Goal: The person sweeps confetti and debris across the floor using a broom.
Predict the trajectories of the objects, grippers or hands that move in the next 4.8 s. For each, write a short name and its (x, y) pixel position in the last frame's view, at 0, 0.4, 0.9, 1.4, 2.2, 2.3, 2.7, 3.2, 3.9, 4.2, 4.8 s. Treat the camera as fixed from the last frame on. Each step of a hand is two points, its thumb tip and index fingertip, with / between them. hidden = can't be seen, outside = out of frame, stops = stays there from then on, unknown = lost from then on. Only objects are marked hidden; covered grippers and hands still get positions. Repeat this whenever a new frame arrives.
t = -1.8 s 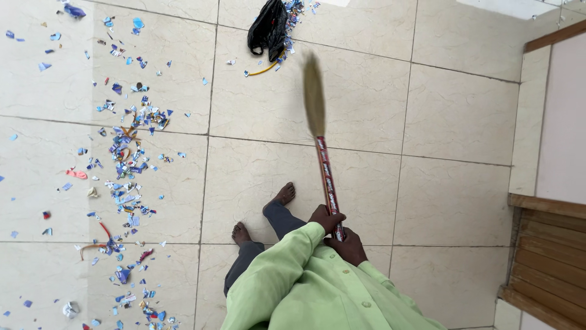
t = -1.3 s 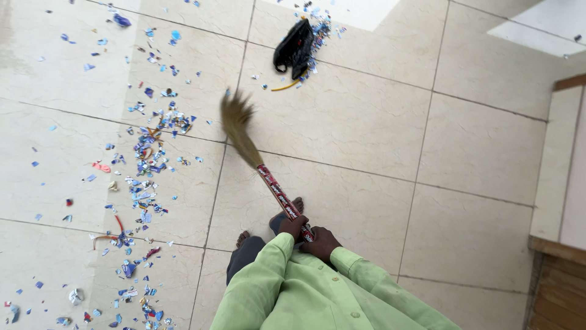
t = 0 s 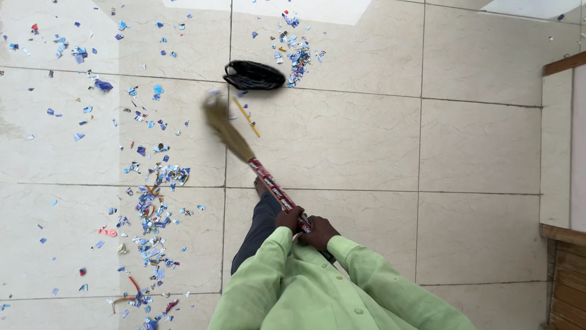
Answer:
grass broom with red handle: (257, 167) (289, 117) (334, 129) (263, 85) (322, 77) (302, 75) (324, 42) (363, 45) outside (409, 10) (365, 3)
black plastic bag: (255, 76) (236, 63) (236, 63) (177, 43) (114, 68) stops
curved yellow strip: (246, 116) (227, 122) stops
blue confetti scraps: (299, 60) (299, 60) (299, 60) (299, 60) outside outside (182, 66) stops
left hand: (303, 206)/(305, 212) (331, 182)/(322, 185) (349, 179)/(339, 185) (309, 135)/(304, 145) (353, 124)/(347, 134) (338, 116)/(333, 122) (366, 105)/(358, 113) (381, 93)/(368, 105) (358, 40)/(349, 51) (402, 72)/(387, 81) (386, 50)/(378, 63)
right hand: (300, 239)/(309, 229) (319, 210)/(325, 200) (327, 200)/(330, 202) (310, 153)/(316, 148) (346, 141)/(352, 142) (339, 135)/(345, 135) (366, 118)/(368, 116) (367, 105)/(367, 109) (346, 42)/(354, 49) (381, 65)/(383, 75) (382, 52)/(383, 60)

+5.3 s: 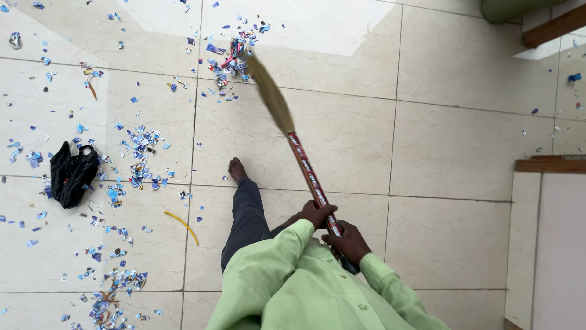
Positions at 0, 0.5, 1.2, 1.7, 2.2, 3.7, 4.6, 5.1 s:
grass broom with red handle: (297, 145) (259, 120) (254, 68) (327, 74) (243, 58) (166, 56) (223, 20) outside
pink plastic strip: (228, 60) (228, 60) (228, 60) (228, 60) outside (56, 6) (127, 55) (127, 55)
left hand: (335, 206)/(325, 207) (291, 163)/(288, 174) (299, 131)/(294, 138) (346, 114)/(334, 126) (280, 88)/(280, 102) (240, 98)/(246, 106) (265, 53)/(266, 71) (299, 24)/(289, 38)
right hand: (324, 238)/(328, 231) (276, 184)/(282, 184) (285, 157)/(292, 152) (328, 139)/(329, 145) (279, 104)/(284, 111) (233, 117)/(245, 115) (262, 76)/(270, 80) (290, 38)/(293, 38)

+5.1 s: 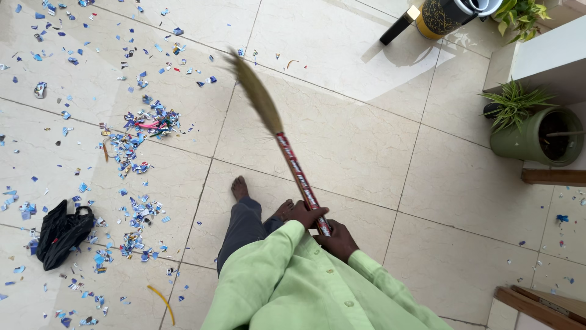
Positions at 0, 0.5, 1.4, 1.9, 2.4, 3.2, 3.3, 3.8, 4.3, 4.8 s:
grass broom with red handle: (285, 144) (324, 127) (303, 59) (259, 32) outside outside outside outside outside outside
left hand: (326, 208)/(313, 209) (334, 178)/(322, 182) (320, 128)/(311, 138) (290, 80)/(284, 92) (311, 50)/(305, 59) outside/(274, 14) outside/(258, 6) outside outside outside
right hand: (315, 238)/(318, 228) (315, 192)/(315, 194) (296, 142)/(300, 143) (275, 98)/(280, 104) (305, 59)/(307, 63) outside/(277, 5) outside outside outside outside

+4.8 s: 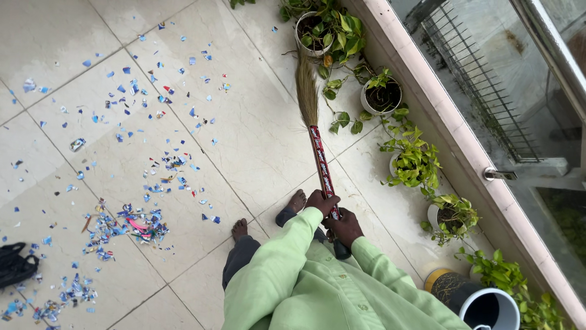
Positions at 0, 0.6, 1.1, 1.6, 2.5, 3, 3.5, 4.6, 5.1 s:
grass broom with red handle: (317, 142) (263, 137) (296, 106) (264, 56) (263, 39) (231, 68) (225, 124) (276, 180) (241, 115)
left hand: (338, 199)/(325, 200) (313, 184)/(305, 188) (331, 155)/(320, 161) (314, 115)/(305, 122) (317, 78)/(309, 94) (297, 82)/(295, 96) (300, 107)/(300, 118) (319, 125)/(317, 133) (308, 88)/(299, 109)
right hand: (324, 222)/(327, 219) (310, 214)/(314, 208) (319, 179)/(322, 179) (302, 135)/(305, 131) (315, 102)/(316, 100) (309, 100)/(309, 99) (326, 127)/(318, 121) (338, 142)/(333, 143) (327, 106)/(324, 106)

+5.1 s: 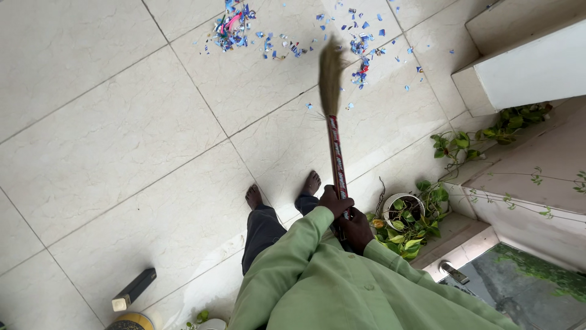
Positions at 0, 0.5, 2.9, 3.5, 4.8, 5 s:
grass broom with red handle: (334, 133) (274, 137) (251, 42) (204, 54) (302, 64) (330, 56)
left hand: (355, 200)/(335, 190) (312, 182)/(306, 187) (238, 85)/(232, 83) (247, 99)/(241, 106) (311, 117)/(300, 122) (327, 113)/(318, 116)
right hand: (337, 218)/(337, 215) (306, 204)/(306, 203) (209, 99)/(216, 101) (234, 109)/(237, 115) (293, 115)/(290, 119) (308, 113)/(306, 117)

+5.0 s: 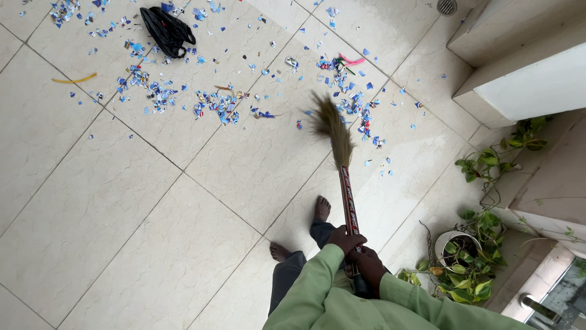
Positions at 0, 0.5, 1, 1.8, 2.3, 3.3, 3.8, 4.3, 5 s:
grass broom with red handle: (345, 180) (254, 163) (234, 167) (179, 141) (179, 144) (114, 115) (158, 104) (164, 73) (106, 136)
blue confetti scraps: (156, 93) (156, 93) (156, 93) (156, 93) (156, 93) (156, 93) (105, 65) (71, 47) (71, 47)
left hand: (364, 239)/(354, 236) (302, 223)/(294, 219) (278, 205)/(272, 206) (234, 198)/(229, 193) (227, 173)/(226, 178) (187, 146)/(187, 149) (202, 133)/(202, 141) (202, 118)/(209, 126) (163, 134)/(169, 140)
right hand: (348, 253)/(346, 254) (293, 250)/(292, 244) (264, 224)/(266, 226) (217, 225)/(221, 217) (209, 190)/(214, 195) (183, 172)/(187, 167) (187, 151)/(191, 156) (182, 152)/(193, 152) (149, 151)/(158, 152)

